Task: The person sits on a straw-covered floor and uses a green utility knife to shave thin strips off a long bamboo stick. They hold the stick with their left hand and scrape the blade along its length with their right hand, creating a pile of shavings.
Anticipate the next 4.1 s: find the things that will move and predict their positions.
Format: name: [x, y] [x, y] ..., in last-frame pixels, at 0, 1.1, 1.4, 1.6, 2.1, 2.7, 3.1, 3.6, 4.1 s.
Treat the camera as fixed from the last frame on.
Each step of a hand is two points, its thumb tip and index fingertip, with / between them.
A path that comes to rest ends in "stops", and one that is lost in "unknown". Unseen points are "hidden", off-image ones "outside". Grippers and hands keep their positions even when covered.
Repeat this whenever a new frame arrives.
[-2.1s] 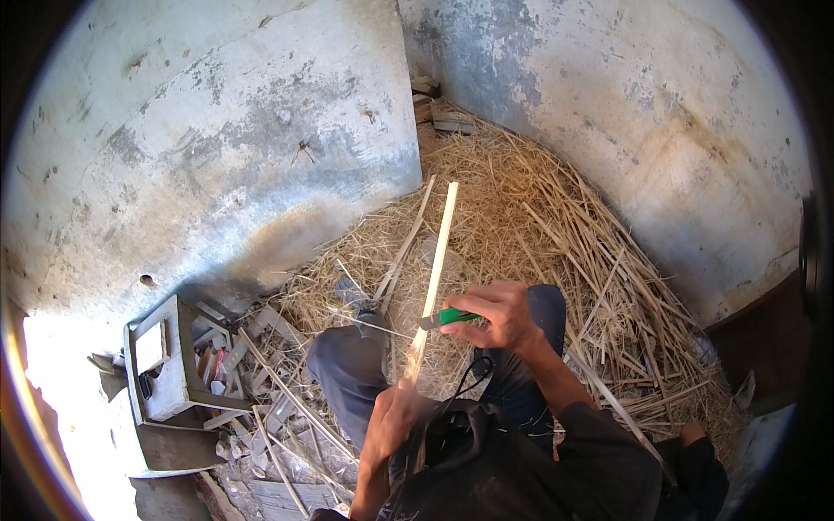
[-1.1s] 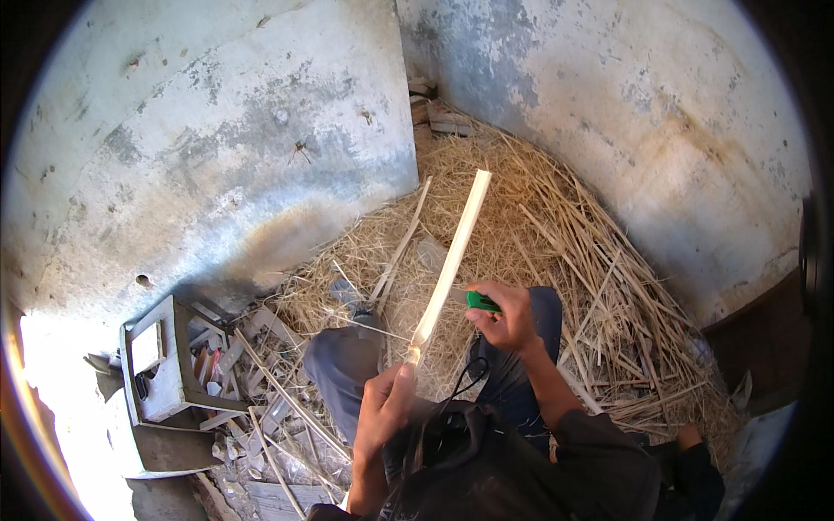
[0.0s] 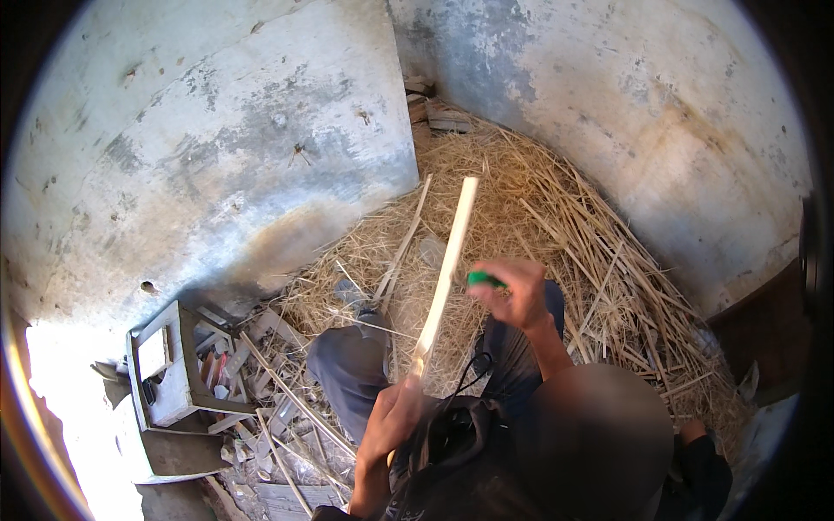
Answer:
long pale bamboo stick: [442, 293] [425, 278] [423, 278] [419, 280] [419, 300] [427, 287] [427, 288] [452, 327] [430, 287]
green utility knife: [481, 279] [443, 332] [439, 329] [437, 328] [505, 236] [437, 330] [439, 329] [512, 225] [446, 323]
left hand: [412, 379]/[417, 410] [392, 365]/[410, 399] [397, 375]/[408, 393] [391, 372]/[406, 394] [393, 379]/[403, 391] [399, 369]/[408, 382] [399, 373]/[411, 385] [414, 397]/[422, 414] [404, 369]/[406, 383]
right hand: [476, 279]/[477, 265] [434, 347]/[444, 321] [436, 343]/[445, 319] [434, 341]/[441, 317] [494, 239]/[495, 234] [430, 345]/[439, 323] [432, 343]/[442, 320] [501, 230]/[506, 224] [436, 337]/[443, 314]

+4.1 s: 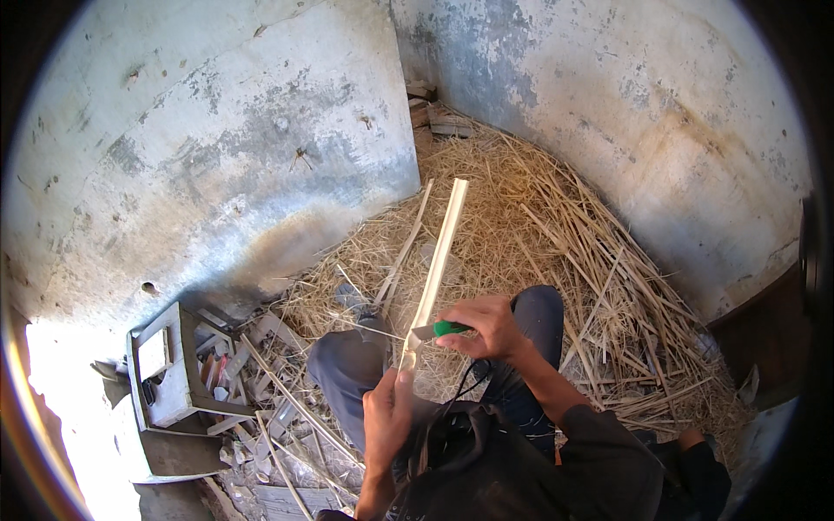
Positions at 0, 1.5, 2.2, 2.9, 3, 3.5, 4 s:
long pale bamboo stick: [430, 292] [428, 281] [426, 285] [412, 314] [410, 302] [433, 289] [441, 288]
green utility knife: [446, 328] [441, 327] [442, 318] [515, 234] [483, 273] [443, 327] [450, 326]
left hand: [404, 374]/[406, 388] [396, 363]/[410, 398] [396, 375]/[408, 393] [389, 391]/[391, 409] [390, 381]/[391, 400] [406, 379]/[403, 395] [409, 383]/[410, 393]
right hand: [436, 342]/[443, 319] [434, 341]/[440, 315] [435, 333]/[443, 306] [505, 235]/[506, 229] [468, 280]/[472, 268] [433, 340]/[439, 318] [436, 341]/[450, 314]

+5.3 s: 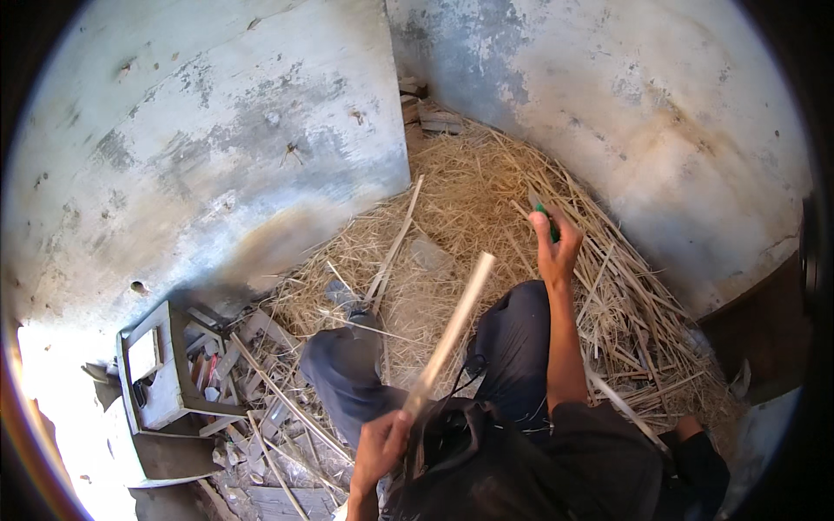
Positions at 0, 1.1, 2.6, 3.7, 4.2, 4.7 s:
long pale bamboo stick: [447, 343] [422, 324] [425, 344] [420, 322] [413, 335] [419, 317]
green utility knife: [545, 216] [465, 300] [502, 251] [440, 330] [463, 305] [436, 335]
left hand: [401, 408]/[405, 433] [417, 346]/[425, 359] [416, 377]/[419, 402] [410, 362]/[424, 378] [403, 370]/[412, 393] [416, 358]/[412, 359]
right hand: [528, 214]/[529, 214] [445, 314]/[447, 291] [489, 256]/[490, 247] [433, 343]/[443, 315] [448, 315]/[454, 296] [427, 349]/[436, 323]

